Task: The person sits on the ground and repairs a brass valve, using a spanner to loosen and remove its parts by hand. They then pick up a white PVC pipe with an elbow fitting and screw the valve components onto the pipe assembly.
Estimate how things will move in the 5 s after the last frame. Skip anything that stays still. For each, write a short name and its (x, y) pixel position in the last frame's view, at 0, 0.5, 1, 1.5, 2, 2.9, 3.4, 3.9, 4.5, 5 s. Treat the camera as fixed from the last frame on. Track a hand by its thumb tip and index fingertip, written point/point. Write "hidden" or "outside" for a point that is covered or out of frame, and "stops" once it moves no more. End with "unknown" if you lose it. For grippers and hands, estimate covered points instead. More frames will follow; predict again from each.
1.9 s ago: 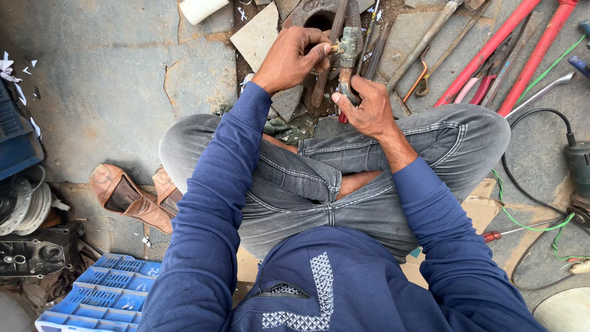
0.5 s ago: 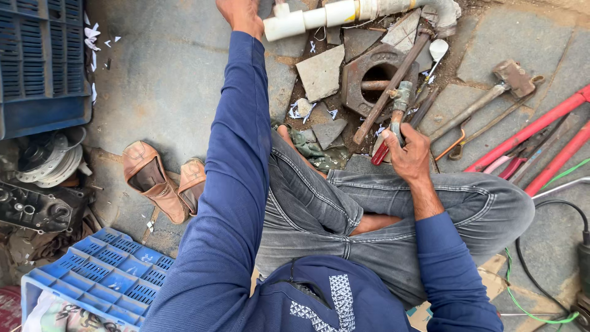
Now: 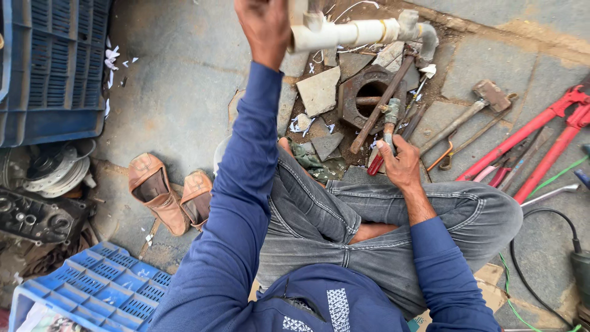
white PVC pipe assembly with rusty bend and lever valve: hidden hidden (346, 40) (333, 106) (349, 130) (301, 117) (305, 116) (307, 117) (305, 117) (301, 122)
small brass valve with short metal pipe: (391, 117) (390, 117) (388, 118) (385, 128) (387, 136) (384, 133) (383, 138) (383, 139) (383, 139) (389, 131)
right hand: (377, 139)/(386, 149) (374, 138)/(385, 148) (376, 141)/(384, 149) (374, 152)/(383, 157) (374, 157)/(381, 162) (372, 146)/(382, 154) (370, 146)/(381, 153) (368, 146)/(380, 152) (369, 147)/(381, 155) (376, 149)/(386, 141)

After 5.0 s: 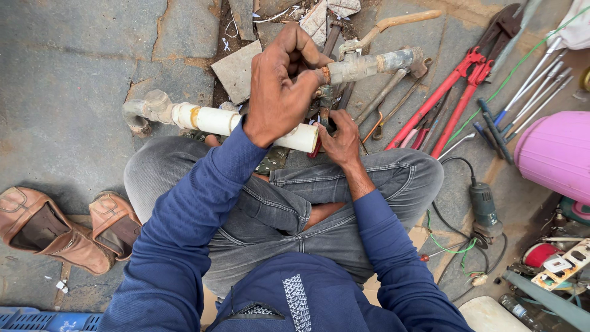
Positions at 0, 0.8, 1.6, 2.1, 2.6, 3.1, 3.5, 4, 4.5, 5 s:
white PVC pipe assembly with rusty bend and lever valve: (232, 124) (224, 161) (319, 121) (283, 124) (279, 116) (247, 123) (236, 125) (225, 108) (214, 110) (209, 116)
small brass valve with short metal pipe: (325, 101) hidden (297, 152) stops
left hand: (316, 68)/(310, 60) (320, 112)/(318, 103) (293, 57)/(311, 58) (283, 72)/(276, 67) (271, 69)/(265, 66) (243, 51)/(254, 58) (225, 51)/(223, 52) (198, 38)/(200, 51) (190, 44)/(187, 50) (181, 52)/(175, 53)
right hand: (317, 125)/(326, 115) (333, 143)/(358, 96) (441, 146)/(452, 141) (370, 190)/(408, 176) (373, 158)/(391, 161) (322, 240)/(293, 238) (308, 243)/(276, 242) (317, 180)/(274, 173) (289, 189)/(268, 184) (287, 210)/(270, 201)

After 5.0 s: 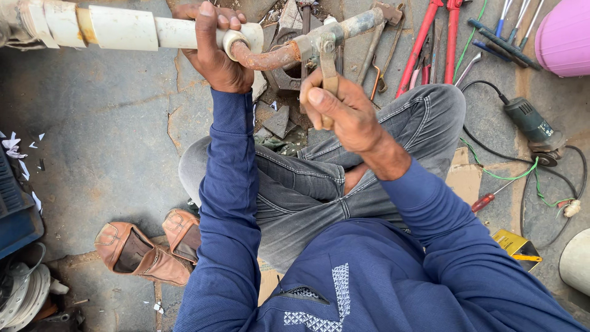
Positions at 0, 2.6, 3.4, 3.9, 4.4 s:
white PVC pipe assembly with rusty bend and lever valve: (237, 44) (274, 46) (283, 47) (283, 35) (272, 33)
left hand: (206, 11)/(203, 18) (261, 21)/(261, 26) (284, 20)/(294, 26) (277, 12)/(291, 17) (254, 15)/(261, 17)
right hand: (316, 93)/(303, 101) (380, 43)/(377, 40) (377, 64)/(378, 51) (386, 29)/(383, 23) (382, 35)/(378, 37)

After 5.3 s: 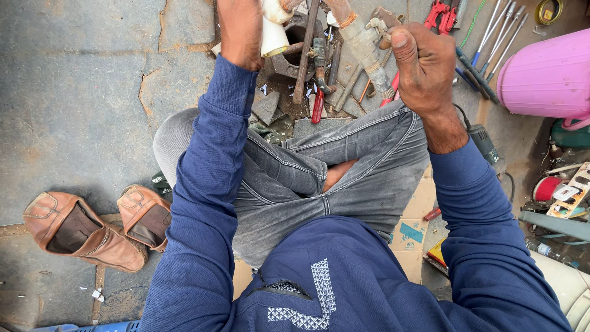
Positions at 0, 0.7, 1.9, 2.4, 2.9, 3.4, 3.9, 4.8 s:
white PVC pipe assembly with rusty bend and lever valve: (278, 11) (278, 8) (274, 5) (268, 1) outside outside outside outside
right hand: (398, 38)/(385, 49) (394, 49)/(383, 36) (375, 51)/(371, 48) (382, 51)/(375, 40) (377, 43)/(369, 33) (462, 91)/(407, 14) (376, 123)/(344, 69) (352, 102)/(341, 50)

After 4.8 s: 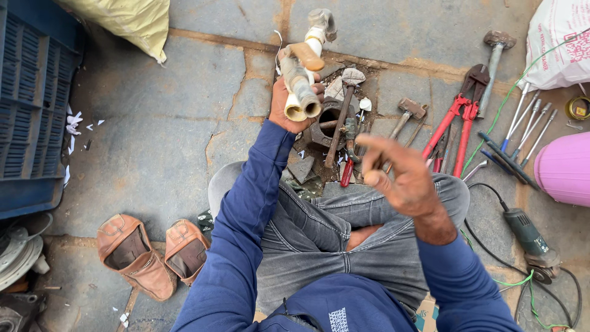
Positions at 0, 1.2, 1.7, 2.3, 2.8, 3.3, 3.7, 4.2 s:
white PVC pipe assembly with rusty bend and lever valve: (295, 74) (300, 82) (310, 85) (317, 88) (319, 87) (321, 96) stops
left hand: (296, 70)/(315, 78) (301, 69)/(317, 74) (314, 73)/(330, 75) (320, 75)/(335, 85) (322, 72)/(339, 78) (321, 74)/(324, 82) (322, 79)/(329, 87) (317, 80)/(319, 83)
right hand: (364, 175)/(359, 137) (316, 62)/(319, 55) (363, 35)/(341, 37) (375, 19)/(346, 34) (371, 30)/(341, 38) (397, 105)/(380, 73) (402, 105)/(386, 74) (409, 108)/(417, 100)

